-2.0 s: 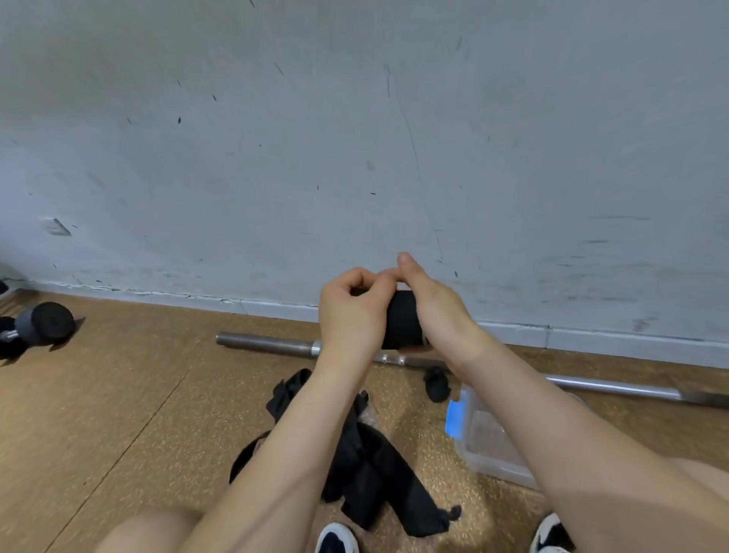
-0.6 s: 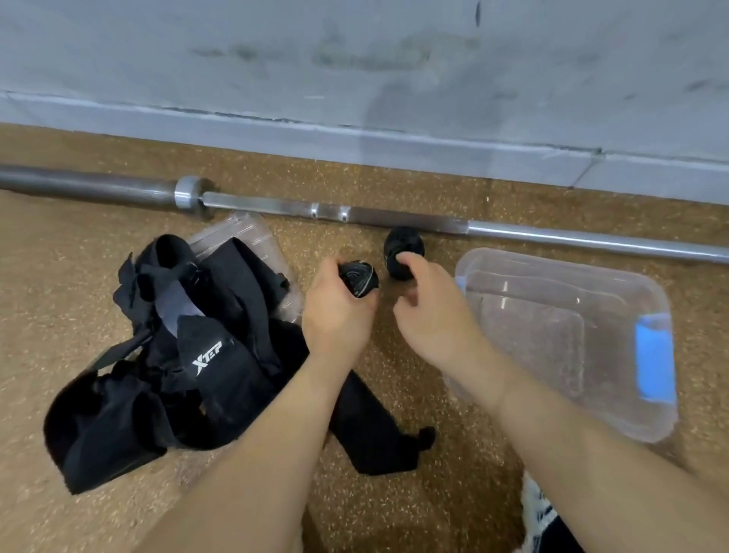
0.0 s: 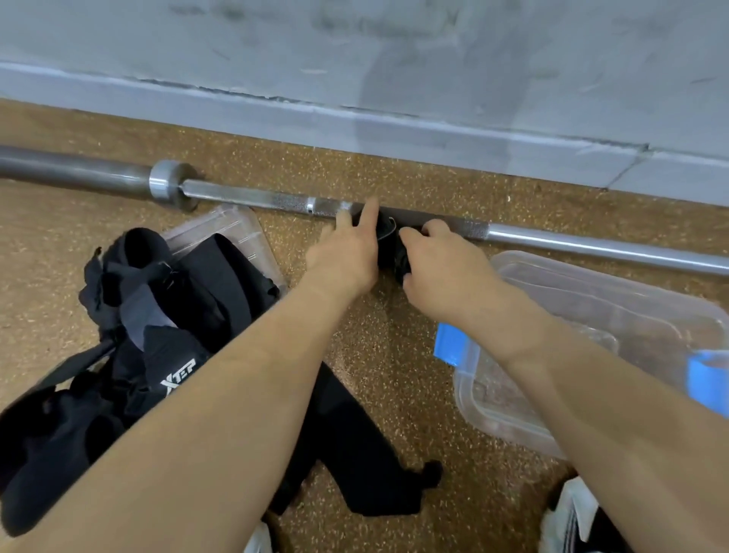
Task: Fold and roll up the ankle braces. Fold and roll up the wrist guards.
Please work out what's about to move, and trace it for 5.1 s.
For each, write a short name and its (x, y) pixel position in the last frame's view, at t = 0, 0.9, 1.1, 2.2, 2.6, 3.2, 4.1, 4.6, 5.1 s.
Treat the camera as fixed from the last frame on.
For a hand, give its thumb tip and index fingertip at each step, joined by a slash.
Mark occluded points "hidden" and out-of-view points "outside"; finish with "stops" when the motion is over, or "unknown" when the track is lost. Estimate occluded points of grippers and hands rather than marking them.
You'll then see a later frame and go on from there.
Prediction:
rolled black brace: (383, 237) (365, 255) stops
black XTEP wrist wrap: (177, 371) (214, 408) (150, 424) hidden hidden hidden hidden hidden hidden
black XTEP wrist wrap: (142, 274) (169, 364) (170, 417) hidden hidden outside hidden hidden hidden
left hand: (364, 262)/(371, 195) (224, 412)/(219, 390) (146, 409)/(156, 348) unknown
right hand: (408, 270)/(404, 236) (246, 422)/(253, 398) (157, 385)/(173, 373) unknown

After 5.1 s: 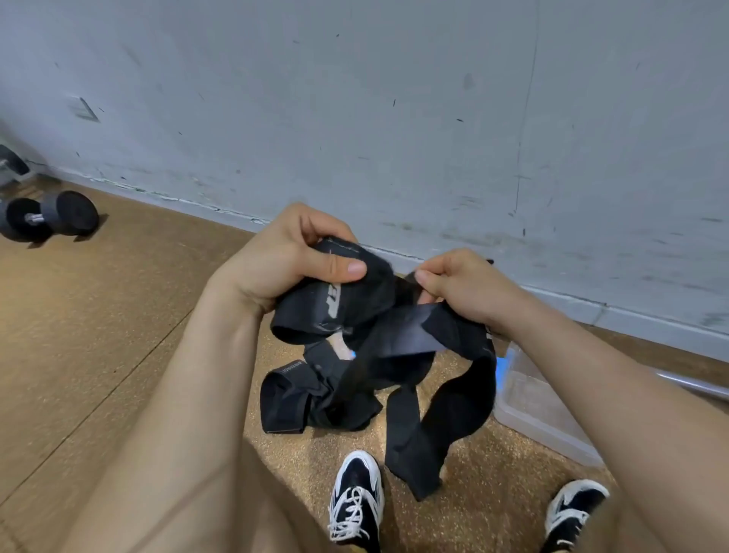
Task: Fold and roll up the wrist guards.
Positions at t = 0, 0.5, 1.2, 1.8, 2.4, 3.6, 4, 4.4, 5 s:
black XTEP wrist wrap: (469, 371) (476, 347) (425, 375) (411, 331) (417, 313) (453, 322) (522, 341) (505, 302) (499, 280)
black XTEP wrist wrap: (347, 299) (292, 240) (348, 283) (226, 214) (291, 288) (389, 239) (433, 305) (440, 276) (443, 276)
left hand: (352, 273)/(347, 266) (254, 203)/(252, 127) (375, 218)/(365, 242) (210, 185)/(214, 146) (285, 227)/(297, 183) (374, 190)/(381, 139) (380, 178)/(384, 200) (455, 224)/(463, 216) (477, 215)/(470, 194)
right hand: (423, 278)/(421, 303) (401, 286)/(414, 304) (338, 294)/(371, 256) (346, 301)/(355, 218) (363, 206)/(367, 247) (442, 267)/(423, 276) (514, 250)/(460, 248) (548, 183)/(513, 179) (506, 211)/(496, 189)

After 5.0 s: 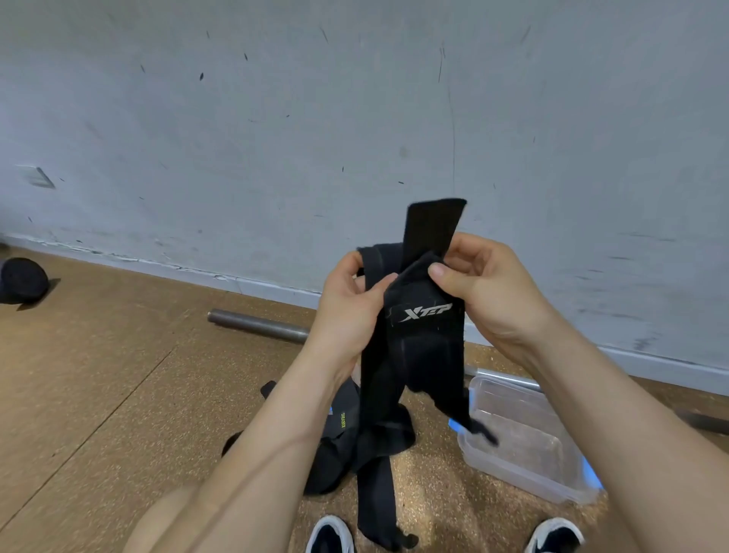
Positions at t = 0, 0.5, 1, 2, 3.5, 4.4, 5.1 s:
black XTEP wrist wrap: (428, 331) (422, 323) (426, 335) (402, 328) (403, 364) (361, 352) (399, 363)
black XTEP wrist wrap: (379, 331) (390, 295) (391, 285) (389, 311) (391, 342) (353, 352) (387, 352)
left hand: (404, 274)/(397, 256) (418, 271)/(409, 243) (419, 267)/(414, 240) (388, 275)/(395, 254) (394, 256)/(395, 257) (358, 250)/(333, 205) (344, 240)/(324, 220)
right hand: (428, 269)/(415, 253) (431, 258)/(418, 240) (430, 254)/(412, 233) (400, 256)/(381, 257) (406, 244)/(405, 290) (347, 354)/(349, 290) (375, 322)/(368, 330)

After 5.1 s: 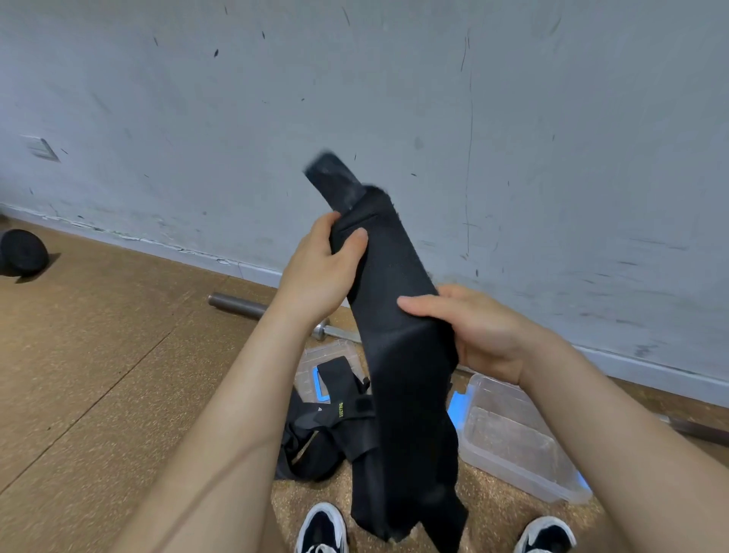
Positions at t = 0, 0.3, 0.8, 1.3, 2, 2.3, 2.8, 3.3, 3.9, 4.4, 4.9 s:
black XTEP wrist wrap: (410, 353) (408, 334) (418, 286) (416, 340) (426, 324) (408, 343) (394, 344) (385, 343) (460, 341) (422, 343) (446, 339)
black XTEP wrist wrap: (399, 342) (402, 334) (414, 286) (412, 346) (414, 341) (380, 341) (383, 349) (378, 349) (409, 338) (388, 296) (403, 309)
left hand: (361, 226)/(340, 205) (389, 245)/(396, 273) (390, 248)/(397, 240) (411, 256)/(412, 261) (424, 289)/(425, 282) (393, 269)/(400, 262) (390, 290)/(396, 283) (383, 287)/(396, 275) (389, 368)/(400, 351) (376, 293)/(379, 241) (378, 287)/(378, 287)
right hand: (390, 311)/(382, 319) (420, 267)/(402, 264) (427, 250)/(408, 255) (434, 255)/(416, 253) (440, 243)/(426, 257) (408, 296)/(402, 281) (422, 298)/(410, 284) (422, 283)/(396, 295) (457, 266)/(445, 255) (411, 261)/(385, 306) (425, 253)/(400, 273)

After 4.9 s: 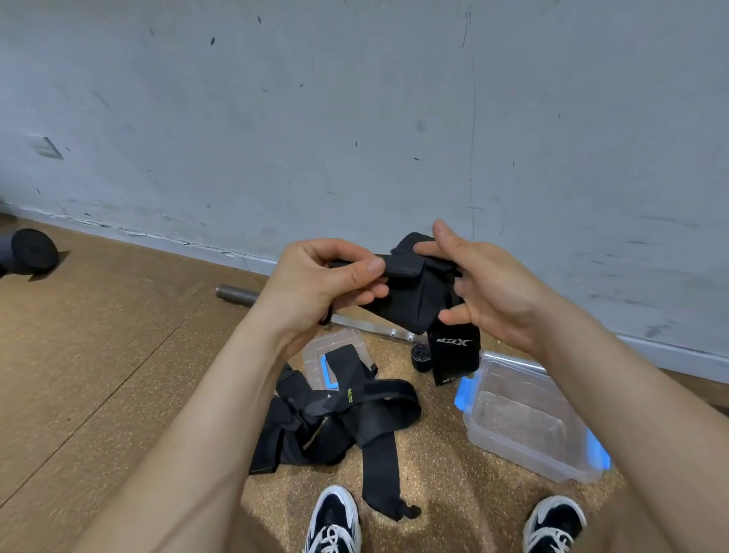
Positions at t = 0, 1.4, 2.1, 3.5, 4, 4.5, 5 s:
black XTEP wrist wrap: (408, 291) (410, 266) (409, 256) stops
left hand: (381, 269)/(381, 269) (398, 267)/(396, 257) (403, 248)/(372, 248) (403, 262)/(389, 257) (411, 259)/(401, 254) (407, 249)/(380, 247) (410, 258)/(405, 238)
right hand: (428, 233)/(404, 256) (421, 276)/(412, 233) (415, 268)/(425, 218) (407, 279)/(424, 217) (419, 268)/(420, 226) (411, 263)/(429, 210) (411, 270)/(425, 224)

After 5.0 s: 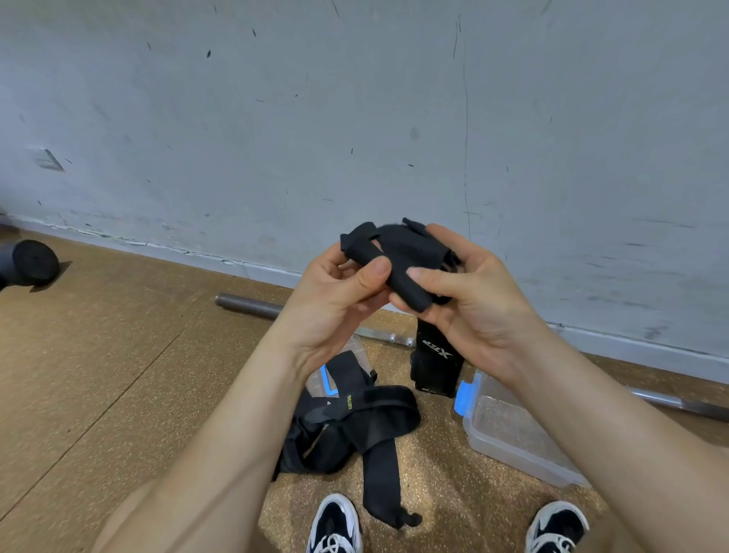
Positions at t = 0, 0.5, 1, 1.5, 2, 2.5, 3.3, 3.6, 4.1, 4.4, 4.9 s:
black XTEP wrist wrap: (437, 331) (432, 320) (449, 317) (435, 321) (418, 327) (419, 324) (416, 315) (418, 314) (420, 304) (422, 303) (407, 300)
black XTEP wrist wrap: (401, 262) (397, 256) (403, 256) (398, 272) (402, 293) (405, 295) (407, 286) (414, 295) (414, 289) (412, 286) (401, 272)
left hand: (399, 267)/(395, 247) (382, 243)/(364, 234) (301, 232)/(297, 244) (388, 308)/(385, 267) (385, 288)/(381, 302) (398, 272)/(387, 276) (412, 274)/(392, 280) (419, 282)/(401, 288) (408, 265)/(393, 258) (405, 249)/(393, 258) (409, 250)/(399, 255)
right hand: (402, 277)/(414, 232) (406, 276)/(430, 209) (409, 274)/(429, 210) (415, 279)/(411, 229) (421, 243)/(398, 242) (417, 274)/(397, 250) (421, 243)/(399, 249) (418, 273)/(407, 256) (424, 271)/(403, 262) (412, 266)/(399, 259) (416, 240)/(407, 271)

